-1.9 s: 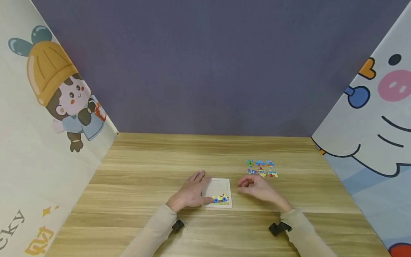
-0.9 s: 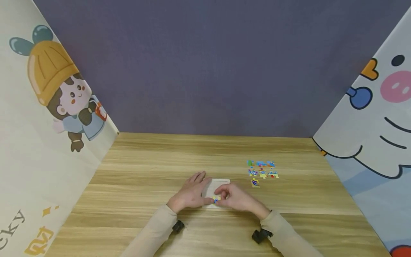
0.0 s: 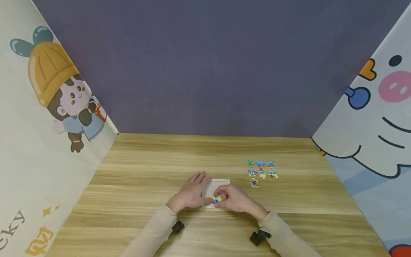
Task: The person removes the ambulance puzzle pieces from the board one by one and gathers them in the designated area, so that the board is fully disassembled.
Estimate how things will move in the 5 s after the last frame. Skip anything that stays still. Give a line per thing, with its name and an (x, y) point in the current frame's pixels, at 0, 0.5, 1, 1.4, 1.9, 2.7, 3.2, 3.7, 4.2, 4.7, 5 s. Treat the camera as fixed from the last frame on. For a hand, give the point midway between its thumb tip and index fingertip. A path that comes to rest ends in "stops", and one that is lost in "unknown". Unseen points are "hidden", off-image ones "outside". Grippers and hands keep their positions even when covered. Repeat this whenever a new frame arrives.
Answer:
yellow puzzle edge piece with blue wheel: (217, 200) (216, 199) (215, 199) (216, 198) (226, 194) (245, 186) (255, 182) (262, 177) (267, 181) (264, 184) (264, 184)
right hand: (216, 204) (216, 204) (217, 204) (219, 200) (230, 192) (249, 184) (259, 180) (268, 176) (272, 180) (271, 185) (270, 184)

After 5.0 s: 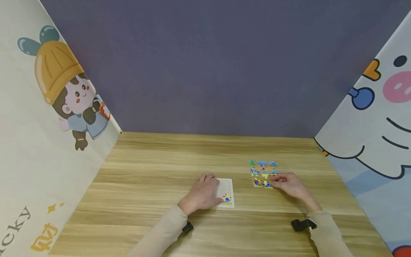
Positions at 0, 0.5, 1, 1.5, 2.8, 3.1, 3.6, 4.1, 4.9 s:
right hand: (272, 184) (272, 182) (266, 182) (254, 184) (231, 201) stops

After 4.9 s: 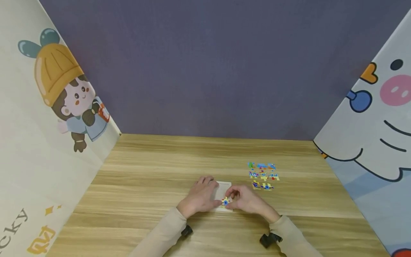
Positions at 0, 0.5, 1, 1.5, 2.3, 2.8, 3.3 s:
yellow puzzle corner piece with blue wheel: (226, 202) (225, 202) (228, 201) (242, 194) (275, 187) stops
right hand: (228, 205) (228, 204) (231, 198) (245, 190) (278, 182) (281, 183) (281, 186)

